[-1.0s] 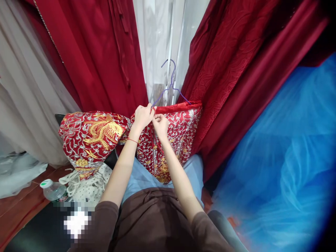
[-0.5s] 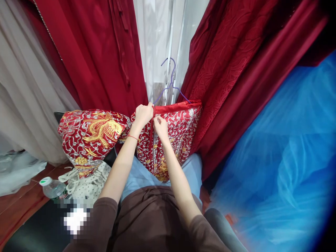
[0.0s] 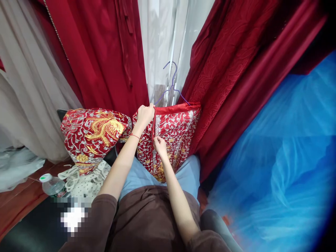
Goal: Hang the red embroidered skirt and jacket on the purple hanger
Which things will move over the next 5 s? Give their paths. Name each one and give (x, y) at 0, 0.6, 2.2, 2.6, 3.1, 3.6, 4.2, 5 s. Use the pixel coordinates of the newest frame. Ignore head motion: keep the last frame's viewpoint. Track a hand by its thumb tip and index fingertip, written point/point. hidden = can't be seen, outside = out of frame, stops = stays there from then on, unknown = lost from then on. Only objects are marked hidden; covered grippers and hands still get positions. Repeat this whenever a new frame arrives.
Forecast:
red embroidered skirt: (168, 140) (167, 140) (166, 143) (163, 152) (162, 152) (164, 151) (163, 135) (159, 137)
left hand: (153, 106)/(152, 107) (153, 110)/(152, 108) (130, 123)/(131, 121) (137, 129)/(135, 130) (136, 126)/(136, 125) (136, 130)/(135, 129) (138, 98)/(138, 95) (155, 88)/(154, 78)
right hand: (155, 137)/(154, 142) (160, 136)/(162, 141) (201, 117)/(199, 117) (193, 141)/(188, 142) (188, 144)/(187, 148) (190, 139)/(191, 140) (199, 103)/(198, 106) (153, 101)/(157, 95)

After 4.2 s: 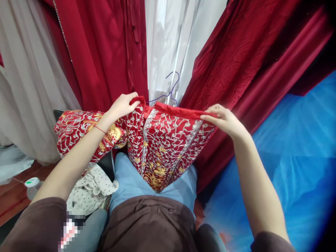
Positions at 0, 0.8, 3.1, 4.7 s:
red embroidered skirt: (162, 143) (158, 144) (68, 134) (92, 136)
left hand: (139, 104)/(139, 101) (157, 96)/(157, 85) outside (84, 79)/(90, 92)
right hand: (200, 114)/(199, 116) (154, 108)/(159, 102) (100, 126)/(95, 118) (105, 104)/(111, 108)

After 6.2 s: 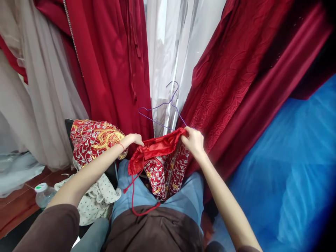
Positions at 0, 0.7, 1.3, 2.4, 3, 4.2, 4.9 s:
red embroidered skirt: (160, 161) (159, 166) (161, 164) (164, 163) (163, 163) (165, 167) (164, 166)
left hand: (144, 147)/(140, 146) (147, 142)/(144, 134) unknown
right hand: (184, 135)/(182, 134) (191, 149)/(178, 145) (196, 148)/(196, 152) (205, 146)/(203, 149) (205, 143)/(202, 146) (212, 151)/(208, 155) (206, 136)/(204, 137)

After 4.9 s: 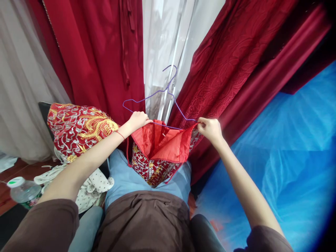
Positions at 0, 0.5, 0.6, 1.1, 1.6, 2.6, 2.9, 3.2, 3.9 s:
left hand: (154, 120)/(146, 120) (155, 120)/(146, 119) (155, 120)/(146, 120) (153, 122)/(144, 122) (152, 123)/(144, 123) (151, 123)/(144, 123) (153, 123)/(144, 123) (155, 125)/(146, 125) (131, 128)/(123, 117)
right hand: (201, 125)/(199, 126) (215, 118)/(212, 120) (212, 115)/(209, 117) (196, 128)/(196, 131) (205, 133)/(199, 136) (211, 129)/(205, 131) (206, 118)/(201, 119) (191, 111)/(185, 113) (180, 110)/(180, 107)

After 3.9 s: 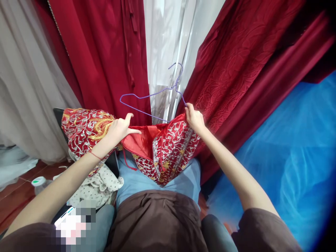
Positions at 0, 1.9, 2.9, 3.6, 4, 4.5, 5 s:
red embroidered skirt: (163, 148) (164, 144) (165, 143) (164, 145) (165, 143) (167, 142) (168, 140)
purple wire hanger: (165, 97) (170, 97) (178, 92) stops
left hand: (138, 128)/(129, 118) (143, 96)/(144, 101) (154, 106)/(151, 108) (156, 111)/(153, 112) (160, 108)/(153, 114) (156, 103)/(152, 113) (166, 112)/(155, 112)
right hand: (186, 108)/(186, 105) (186, 119)/(188, 105) (163, 110)/(161, 104) (153, 82)/(154, 79) (151, 89)/(148, 91) (158, 142)/(161, 143) (157, 142)/(157, 145)

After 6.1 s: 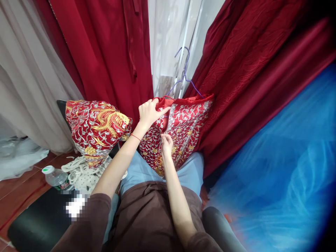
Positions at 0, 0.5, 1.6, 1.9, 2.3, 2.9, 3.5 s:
left hand: (169, 107)/(158, 104) (169, 105)/(158, 105) (158, 143)/(157, 141) (155, 140)/(156, 140) (157, 141)/(158, 141) (159, 139)/(158, 141) (160, 138)/(158, 141)
right hand: (163, 135)/(162, 136) (165, 135)/(164, 136) (159, 137)/(160, 140) (157, 138)/(159, 142) (157, 134)/(156, 138) (157, 119)/(156, 124) (160, 105)/(158, 108)

